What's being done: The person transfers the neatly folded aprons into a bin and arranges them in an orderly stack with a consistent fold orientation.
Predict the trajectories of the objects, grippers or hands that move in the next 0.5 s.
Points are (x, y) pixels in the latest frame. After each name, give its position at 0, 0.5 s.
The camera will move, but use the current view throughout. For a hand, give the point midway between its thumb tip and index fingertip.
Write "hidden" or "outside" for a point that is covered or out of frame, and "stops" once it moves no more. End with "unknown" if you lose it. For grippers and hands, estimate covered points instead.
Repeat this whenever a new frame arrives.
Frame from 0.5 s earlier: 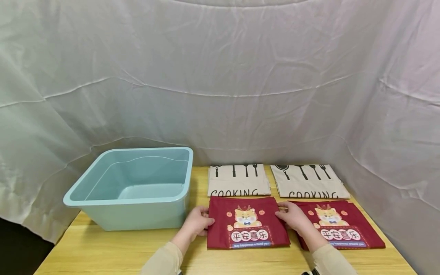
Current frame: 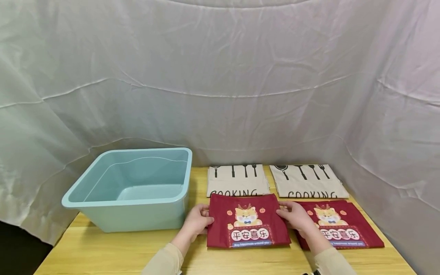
folded red apron with cartoon dog print: (248, 222) (252, 213)
left hand: (214, 214) (216, 205)
right hand: (278, 207) (284, 199)

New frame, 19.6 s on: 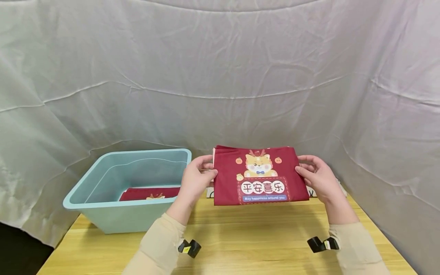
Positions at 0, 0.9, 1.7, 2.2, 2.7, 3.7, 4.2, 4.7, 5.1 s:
folded red apron with cartoon dog print: (259, 176) (257, 173) (256, 172) (256, 173) (259, 175) (265, 181) (266, 182) (275, 203) (275, 203)

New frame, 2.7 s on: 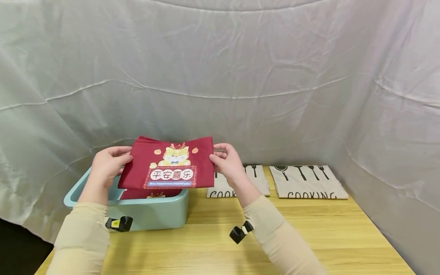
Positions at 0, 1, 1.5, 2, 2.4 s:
folded red apron with cartoon dog print: (169, 163) (171, 168) (170, 168) (183, 191) (183, 191)

